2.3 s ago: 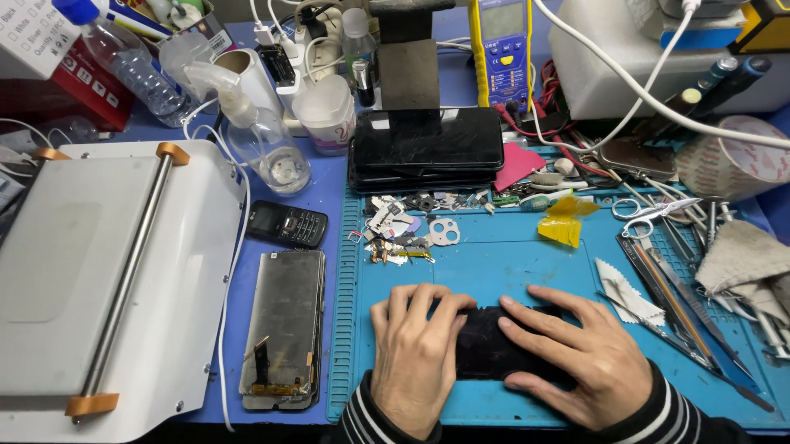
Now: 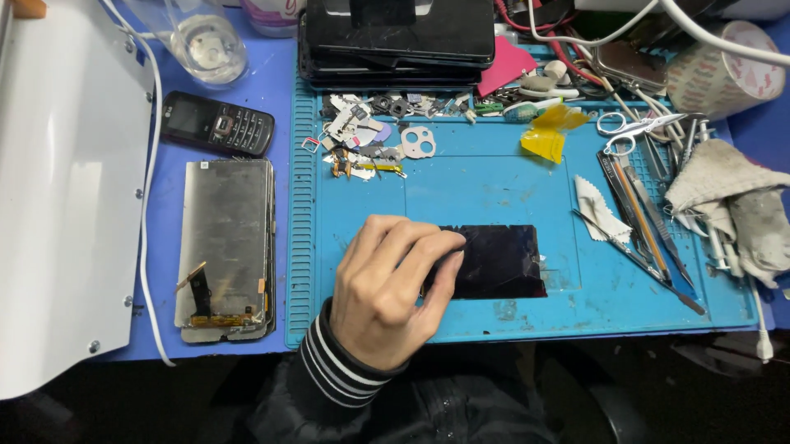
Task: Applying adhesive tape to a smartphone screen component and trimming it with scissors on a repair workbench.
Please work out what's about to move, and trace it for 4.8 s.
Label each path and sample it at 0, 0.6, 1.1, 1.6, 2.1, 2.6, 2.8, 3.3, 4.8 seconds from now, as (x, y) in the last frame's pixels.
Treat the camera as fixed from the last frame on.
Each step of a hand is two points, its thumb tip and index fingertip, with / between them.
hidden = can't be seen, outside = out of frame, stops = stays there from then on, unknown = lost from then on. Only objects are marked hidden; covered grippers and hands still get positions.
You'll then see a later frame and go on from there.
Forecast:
roll of masking tape: hidden (529, 266) (471, 239) (461, 226) (482, 274) (514, 283) (548, 261) (644, 253) (612, 233)
cracked black phone screen: (481, 261) (457, 272) stops
left hand: (452, 255)/(457, 240) (434, 258)/(432, 206) (494, 330)/(430, 194) (440, 279)/(428, 253) (430, 284)/(421, 280) (396, 256)/(389, 252) (397, 247)/(386, 246) (371, 252)/(357, 245) (369, 250)/(334, 213)

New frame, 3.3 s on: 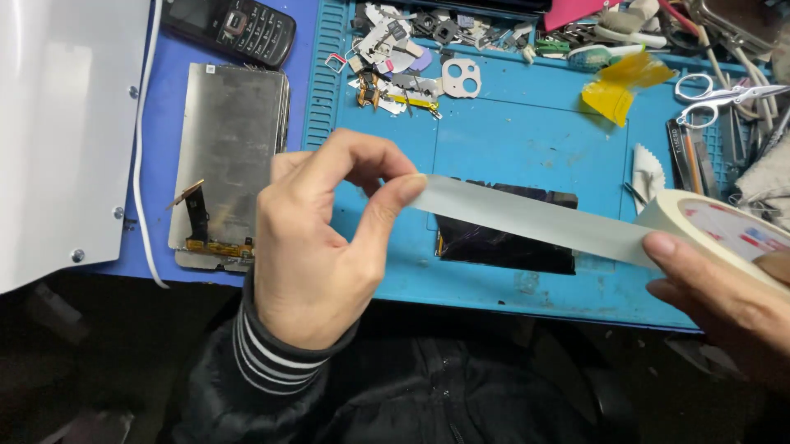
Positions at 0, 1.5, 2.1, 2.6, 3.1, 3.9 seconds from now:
roll of masking tape: (722, 241) (692, 212) (683, 215) (676, 211) stops
left hand: (430, 195)/(415, 183) (413, 188)/(381, 137) (409, 184)/(375, 143) (410, 185)/(378, 145) stops
right hand: (692, 297)/(669, 244) (665, 232)/(584, 208) (661, 225)/(592, 208) (651, 238)/(578, 206) (662, 232)/(580, 211) (646, 241)/(578, 206)

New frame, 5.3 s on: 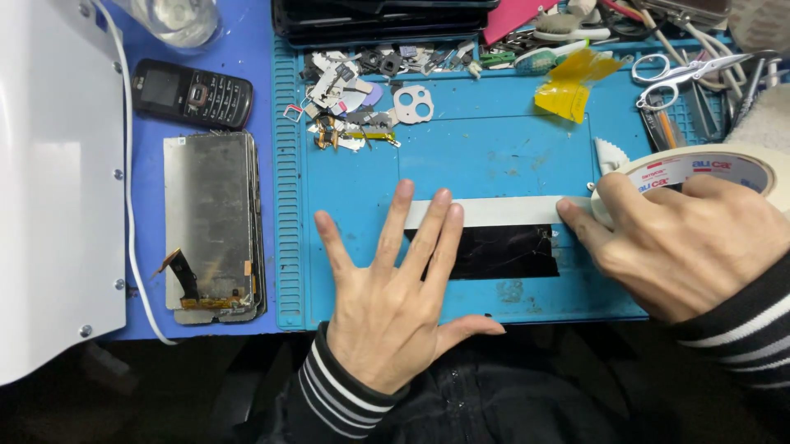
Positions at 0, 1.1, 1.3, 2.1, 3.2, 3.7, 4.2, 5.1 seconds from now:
roll of masking tape: (685, 185) (721, 181) (722, 175) (756, 181) (725, 185) (700, 249) (628, 308) (680, 240)
left hand: (507, 324)/(453, 204) (540, 316)/(461, 198) (613, 316)/(566, 187) (550, 201)/(569, 171) (575, 187)/(574, 189) (551, 195)/(612, 105) (513, 324)/(508, 322) (379, 257)/(370, 272)
right hand: (599, 231)/(571, 197) (607, 231)/(588, 190) (602, 223)/(590, 175) (611, 177)/(625, 185) (601, 216)/(603, 191) (658, 272)/(642, 217) (562, 322)/(546, 284) (652, 253)/(596, 241)

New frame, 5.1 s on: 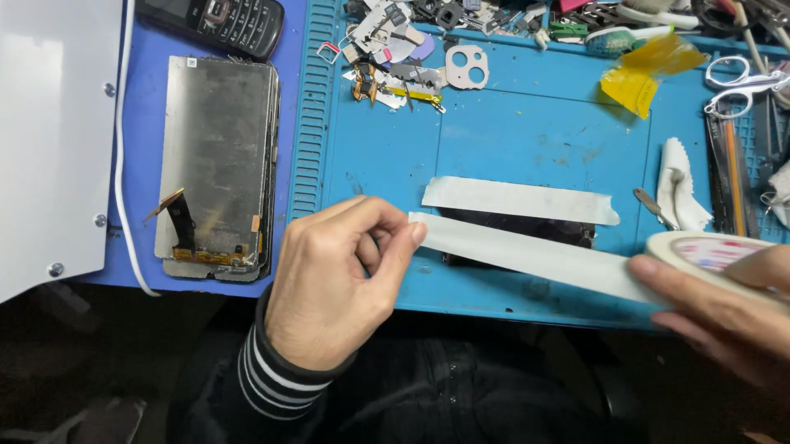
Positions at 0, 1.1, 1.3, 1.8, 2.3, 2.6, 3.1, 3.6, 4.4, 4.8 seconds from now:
roll of masking tape: (718, 269) (706, 239) (704, 239) (701, 239) (700, 239) (702, 240) (704, 235) (722, 248) hidden hidden
left hand: (420, 236)/(407, 249) (415, 219)/(403, 233) (415, 221)/(403, 235) (414, 220)/(403, 238) (413, 221)/(403, 236) (412, 221)/(402, 236) (419, 221)/(399, 235) (498, 310)/(478, 238) (647, 377)/(649, 239) (645, 369)/(644, 241)
right hand: (685, 276)/(626, 254) (660, 278)/(593, 244) (656, 273)/(592, 242) (656, 272)/(591, 242) (662, 270)/(593, 234) (648, 271)/(593, 233) (649, 256)/(594, 224) (639, 264)/(611, 231) (680, 263)/(686, 245) (710, 243)/(742, 240)

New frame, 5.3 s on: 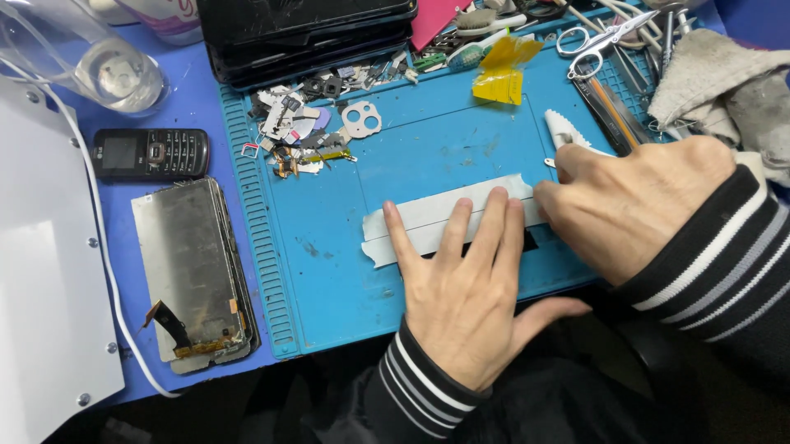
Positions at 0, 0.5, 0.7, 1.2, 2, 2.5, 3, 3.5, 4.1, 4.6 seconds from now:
roll of masking tape: (704, 179) (701, 170) (674, 175) (641, 210) (584, 258) (558, 298) (634, 218) (593, 217) (575, 220) (578, 221)
left hand: (579, 300)/(510, 199) (504, 202)/(515, 191) (504, 201)/(513, 190) (497, 199)/(506, 198) (487, 298)/(483, 297) (393, 329)/(378, 347) (348, 291)/(336, 317) (344, 289)/(332, 308) stops
right hand: (576, 199)/(591, 201) (570, 190)/(582, 201) (561, 202)/(553, 186) (562, 274)/(526, 246) (549, 325)/(503, 264) (548, 375)/(495, 342) (625, 276)/(597, 267) (573, 264)/(511, 258) (552, 261)/(493, 248) (556, 264)/(495, 246)

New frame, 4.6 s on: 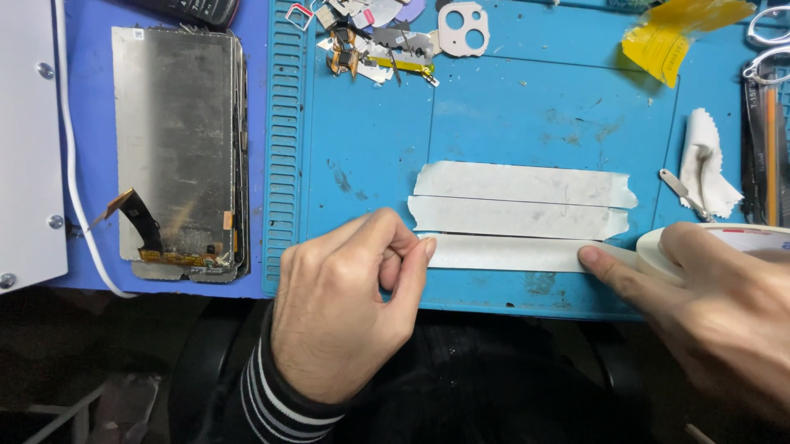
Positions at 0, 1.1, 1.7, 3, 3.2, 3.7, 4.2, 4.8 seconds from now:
roll of masking tape: (716, 257) (714, 255) (714, 252) (768, 268) outside outside outside outside
left hand: (420, 247)/(403, 270) (420, 245)/(400, 266) (418, 242)/(401, 255) (618, 374)/(636, 243) (604, 363)/(639, 243) (606, 366)/(677, 246) (608, 350)/(691, 248) (639, 252)/(641, 256)
right hand: (651, 289)/(584, 239) (643, 289)/(573, 241) (650, 280)/(576, 235) (655, 287)/(678, 245) (672, 266)/(745, 263) (722, 258)/(764, 276) (741, 256)/(763, 262) (756, 267)/(746, 247)

